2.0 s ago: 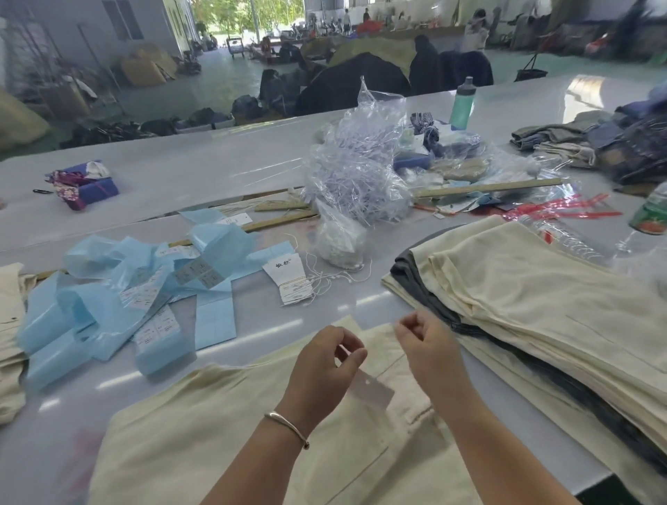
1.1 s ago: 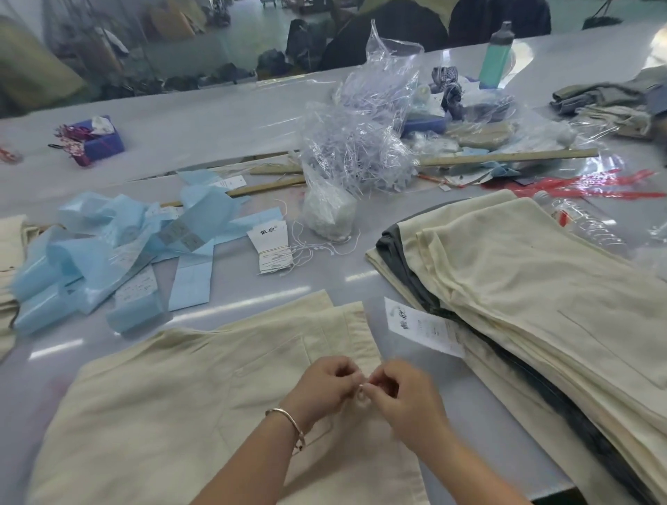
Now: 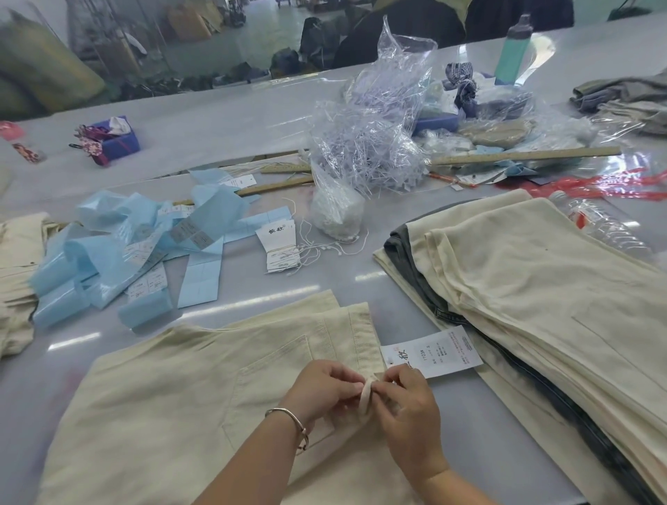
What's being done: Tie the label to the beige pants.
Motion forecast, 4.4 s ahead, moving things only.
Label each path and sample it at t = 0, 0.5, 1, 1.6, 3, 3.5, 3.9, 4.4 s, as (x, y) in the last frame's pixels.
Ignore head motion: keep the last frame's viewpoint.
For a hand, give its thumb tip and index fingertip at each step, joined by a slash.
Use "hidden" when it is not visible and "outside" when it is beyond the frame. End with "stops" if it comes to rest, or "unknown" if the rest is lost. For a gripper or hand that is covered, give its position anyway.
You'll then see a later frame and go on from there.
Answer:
beige pants: (235, 411) (236, 409) (236, 406) (236, 404) (230, 415) (230, 415) (230, 415) (214, 431)
white hang tag with string: (431, 354) (433, 353) (449, 353) (404, 363) (399, 384) (399, 389) (420, 375) (420, 375)
left hand: (361, 389)/(366, 385) (362, 387)/(363, 387) (372, 372)/(368, 368) (374, 359)/(378, 353) (383, 345)/(383, 359) (381, 355)/(374, 361) (257, 361)/(248, 377) (103, 442)/(60, 422)
right hand: (374, 391)/(372, 388) (371, 391)/(368, 391) (386, 360)/(387, 361) (398, 338)/(392, 332) (388, 351)/(384, 346) (381, 359)/(379, 356) (284, 361)/(281, 319) (228, 382)/(245, 330)

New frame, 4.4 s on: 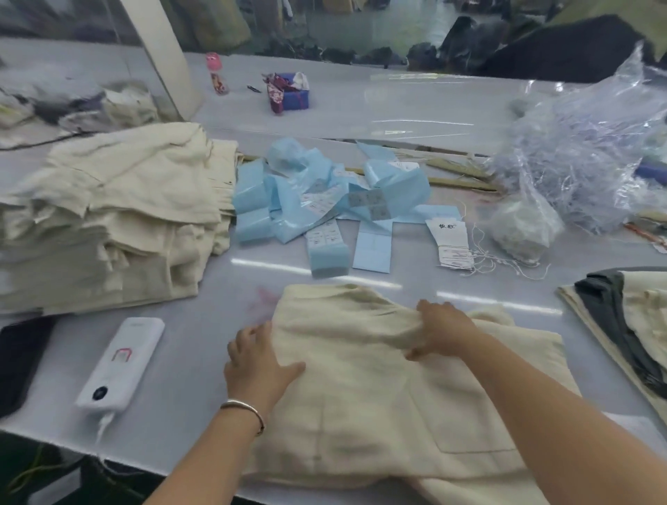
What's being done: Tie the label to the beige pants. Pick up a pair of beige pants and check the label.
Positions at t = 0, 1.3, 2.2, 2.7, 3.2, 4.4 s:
beige pants: (401, 396) hidden outside outside stops
beige pants with pocket rivets: (130, 172) (130, 172) (130, 172) (130, 172) (144, 178) (160, 209)

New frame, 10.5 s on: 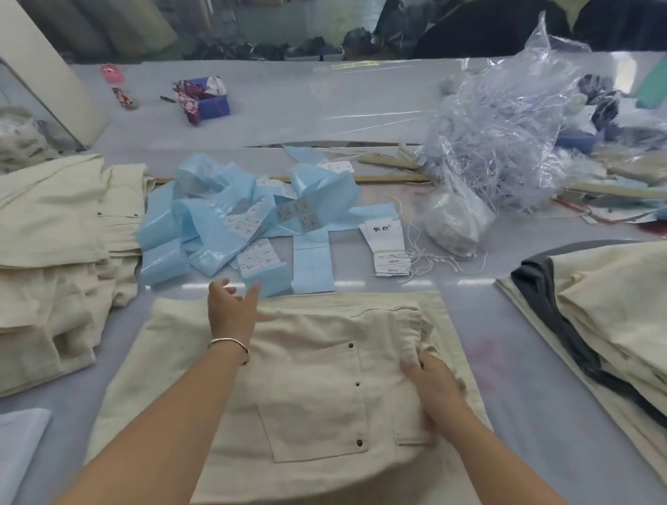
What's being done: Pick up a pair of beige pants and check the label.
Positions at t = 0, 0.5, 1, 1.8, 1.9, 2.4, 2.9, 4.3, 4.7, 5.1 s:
beige pants with pocket rivets: (302, 401) (290, 404) (284, 407) (276, 408) (274, 409) (279, 394) (307, 352) stops
folded blue sticker backing strip: (313, 262) (313, 262) (313, 262) (313, 262) (313, 262) (313, 262) (311, 259) (301, 243) (305, 233) (300, 236)
left hand: (258, 283)/(232, 282) (354, 323)/(343, 318) (386, 319)/(379, 319) (351, 313)/(365, 312) (350, 313)/(365, 312) (351, 308)/(365, 318) (268, 284)/(279, 279) (296, 255)/(283, 237) (302, 233)/(281, 235) (296, 255)/(283, 232)
right hand: (402, 356)/(396, 357) (364, 375)/(352, 351) (419, 333)/(431, 333) (417, 356)/(401, 346) (411, 359)/(398, 348) (392, 283)/(385, 279) (301, 264)/(336, 246) (312, 256)/(331, 241) (295, 268)/(282, 260) (299, 253)/(296, 250)

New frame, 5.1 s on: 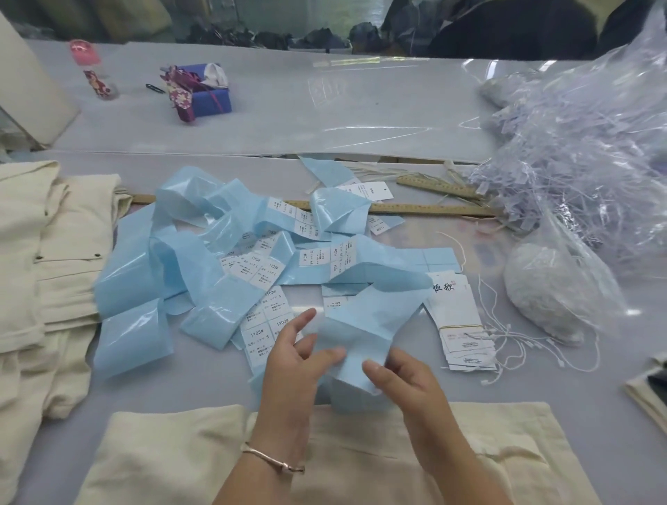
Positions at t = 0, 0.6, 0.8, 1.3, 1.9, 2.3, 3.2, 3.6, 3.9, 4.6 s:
folded blue sticker backing strip: (360, 338) (374, 373) stops
blue strip of size stickers: (240, 289) (240, 289) (240, 289) (245, 280) (283, 323) (301, 331) (303, 340) (296, 343) (291, 343) (282, 330)
small white size sticker: hidden hidden hidden hidden (300, 287) (310, 303) (314, 315) (300, 318) (300, 325) (283, 318)
left hand: (342, 352)/(321, 310) (346, 375)/(342, 332) (276, 338)/(281, 320) (262, 307)/(212, 272) (250, 299)/(241, 285) (264, 279)/(258, 265) (273, 284)/(265, 262) (264, 287)/(242, 263) (284, 284)/(251, 256) (261, 276)/(230, 254)
right hand: (359, 369)/(346, 351) (433, 356)/(445, 330) (354, 370)/(339, 335) (329, 332)/(314, 318) (281, 314)/(272, 306) (292, 332)/(281, 328) (296, 304)/(299, 287) (295, 301)/(292, 289) (294, 297)/(293, 293) (290, 335)/(289, 331)

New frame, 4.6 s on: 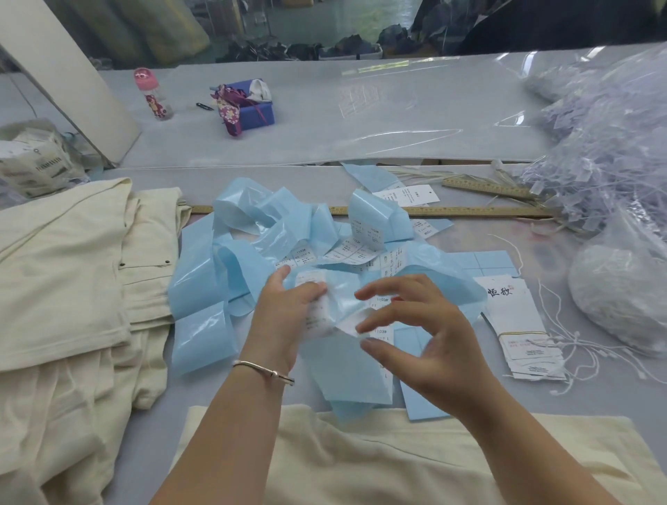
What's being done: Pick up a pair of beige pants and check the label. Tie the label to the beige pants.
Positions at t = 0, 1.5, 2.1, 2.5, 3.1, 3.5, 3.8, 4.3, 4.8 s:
blue strip of size stickers: (339, 333) (306, 327) stops
small white size sticker: (354, 321) (505, 298) (496, 298) (485, 303) (463, 254) (510, 311) (530, 418) outside hidden
white hang tag with black calligraphy: (517, 318) (503, 306) (495, 302) (495, 301) (588, 272) (620, 408) outside outside outside
left hand: (322, 281)/(289, 259) (492, 305)/(496, 306) (479, 294)/(486, 299) (468, 299)/(476, 305) (470, 308)/(470, 268) (621, 419)/(510, 309) outside/(534, 414) outside unknown
right hand: (362, 338)/(362, 334) (488, 295)/(518, 286) (482, 299)/(519, 274) (481, 298)/(514, 283) (607, 247)/(655, 211) (617, 383)/(622, 333) outside outside outside

